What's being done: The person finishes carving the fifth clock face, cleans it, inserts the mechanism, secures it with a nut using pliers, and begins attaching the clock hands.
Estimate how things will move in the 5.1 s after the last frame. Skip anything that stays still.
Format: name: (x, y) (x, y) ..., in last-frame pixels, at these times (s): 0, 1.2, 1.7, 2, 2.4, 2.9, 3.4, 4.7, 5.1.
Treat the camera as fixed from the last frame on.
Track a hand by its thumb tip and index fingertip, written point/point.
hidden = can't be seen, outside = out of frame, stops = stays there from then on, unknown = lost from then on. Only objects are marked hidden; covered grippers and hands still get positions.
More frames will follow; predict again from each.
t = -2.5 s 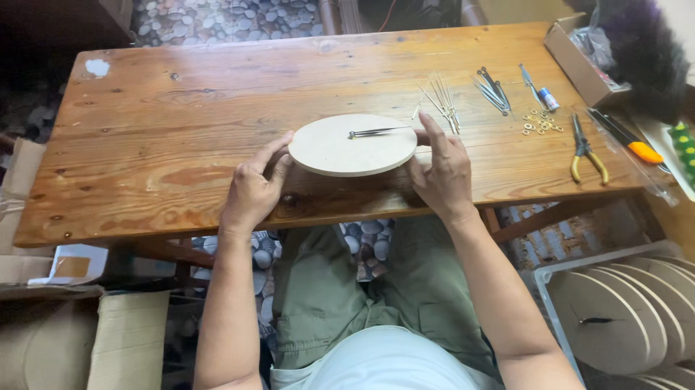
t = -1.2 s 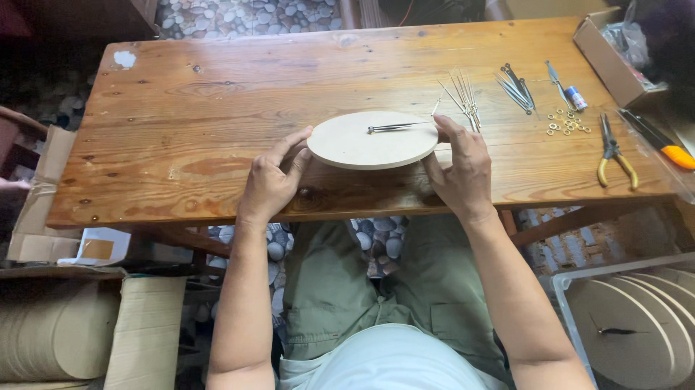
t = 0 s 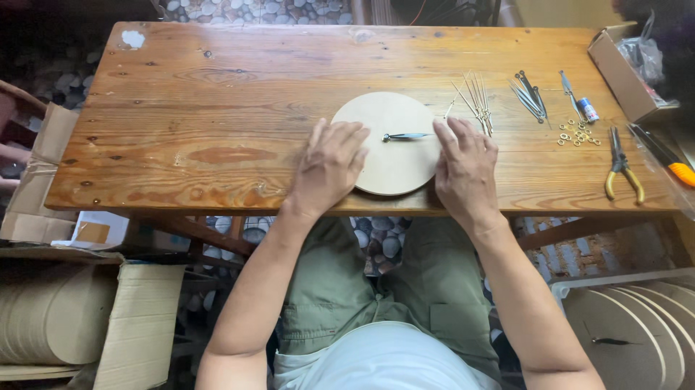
thin red second hand: hidden hidden hidden hidden (529, 49) (481, 86) (423, 131) (404, 131) (421, 121)
left hand: (370, 158)/(373, 141) (372, 152)/(366, 129) (362, 147)/(349, 127) (359, 148)/(349, 130) (358, 148)/(348, 128) (352, 135)/(351, 125) (401, 138)/(399, 121) (375, 132)/(379, 120) (374, 145)/(380, 137)
right hand: (445, 160)/(435, 128) (467, 127)/(472, 123) (453, 109)/(452, 103) (471, 84)/(468, 84) (540, 54)/(544, 51) (469, 100)/(464, 90) (416, 142)/(420, 125) (414, 139)/(407, 135) (437, 136)/(434, 126)

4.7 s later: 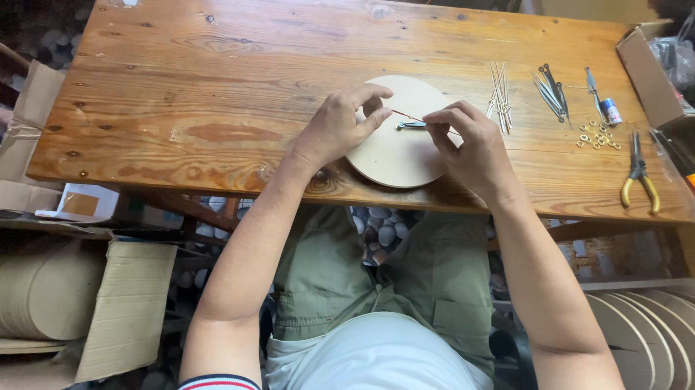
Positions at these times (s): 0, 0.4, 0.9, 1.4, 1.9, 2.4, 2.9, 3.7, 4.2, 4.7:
thin red second hand: (421, 120) (440, 111) (414, 126) (413, 124) (410, 125) (408, 125) stops
left hand: (390, 119)/(395, 106) (388, 133)/(395, 125) (390, 124)/(400, 118) (389, 126)/(394, 122) stops
right hand: (431, 130)/(424, 124) (455, 128)/(453, 117) (429, 135)/(425, 126) (428, 133)/(425, 133) (413, 129)/(411, 128) stops

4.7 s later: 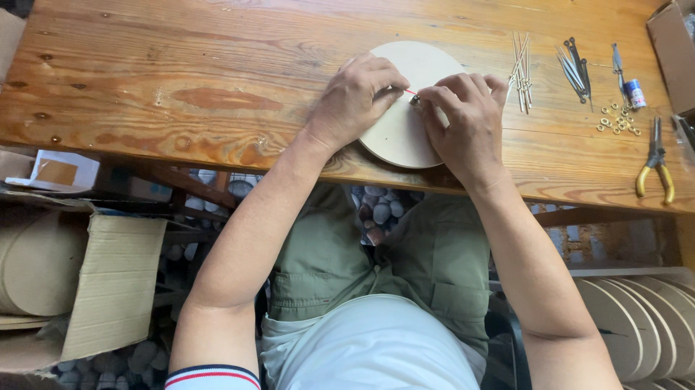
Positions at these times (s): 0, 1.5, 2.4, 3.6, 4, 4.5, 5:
left hand: (402, 98)/(406, 98) (403, 99)/(405, 98) (409, 98)/(411, 98) (419, 108)/(426, 101) stops

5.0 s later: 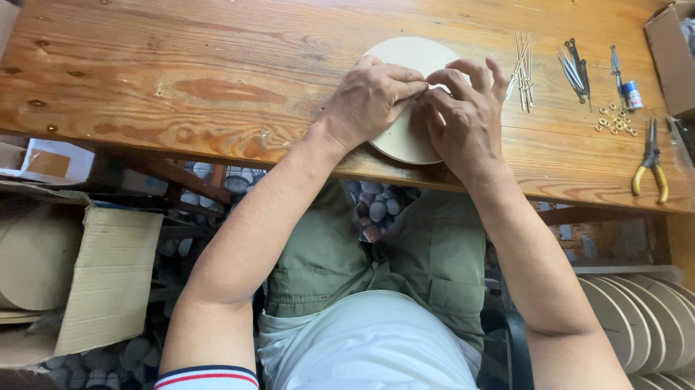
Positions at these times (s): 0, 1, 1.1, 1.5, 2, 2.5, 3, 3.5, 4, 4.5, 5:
thin red second hand: hidden hidden hidden (422, 93) (440, 100) (442, 101) (442, 101) (442, 95) (447, 94) stops
left hand: (422, 100)/(430, 96) (422, 100)/(428, 97) (420, 103)/(428, 97) (408, 102)/(429, 81) (419, 108)/(424, 98) (393, 101)/(400, 68) (400, 104)/(409, 86) (410, 104)/(418, 86) (437, 106)/(436, 96) (435, 103)/(433, 99) (434, 101)/(438, 93)
right hand: (430, 108)/(427, 107) (431, 106)/(425, 108) (425, 106)/(426, 108) (431, 101)/(425, 97) (472, 119)/(494, 91) (469, 144)/(498, 109) (472, 123)/(481, 115) (469, 114)/(473, 110) (473, 109)/(475, 106) (479, 101)/(480, 103) (479, 104)/(481, 95)

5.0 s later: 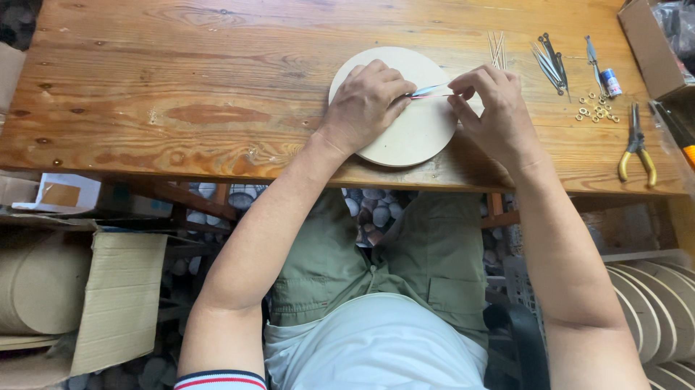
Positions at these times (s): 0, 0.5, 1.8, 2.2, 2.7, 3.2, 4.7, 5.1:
thin red second hand: (421, 95) (421, 95) (412, 95) (410, 95) (410, 96) (409, 96) (410, 85) (410, 85)
left hand: (410, 106)/(413, 98) (408, 105)/(416, 92) (400, 107)/(396, 107) (401, 106)/(397, 106) (400, 107)/(396, 107) (400, 107)/(396, 107) (359, 184)/(356, 72) (367, 152)/(339, 37)
right hand: (455, 104)/(454, 96) (453, 107)/(462, 96) (439, 93)/(441, 96) (440, 90)/(441, 93) (440, 93)/(443, 100) (440, 86)/(441, 92) (462, 118)/(466, 84) (470, 107)/(475, 81)

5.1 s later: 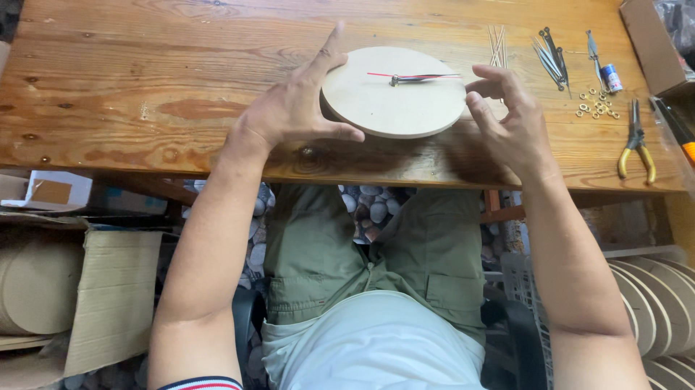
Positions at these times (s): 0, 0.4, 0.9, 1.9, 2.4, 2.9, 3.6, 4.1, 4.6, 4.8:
round wooden clock face: (394, 92) (393, 85) (392, 85) (391, 87) (386, 102) stops
thin red second hand: (412, 76) (412, 76) (410, 68) (405, 84) (405, 84) (405, 84) (394, 93) (390, 94) stops
left hand: (366, 148)/(337, 29) (353, 125)/(329, 15) (352, 126)/(329, 17) (350, 131)/(329, 21) (348, 162)/(341, 53) (357, 174)/(355, 77) (383, 159)/(373, 88) (382, 159)/(375, 95) stops
right hand: (471, 102)/(476, 76) (471, 85)/(473, 69) (464, 78)/(466, 65) (477, 74)/(466, 66) (459, 101)/(459, 89) (459, 103)/(463, 88) (401, 119)/(387, 99) stops

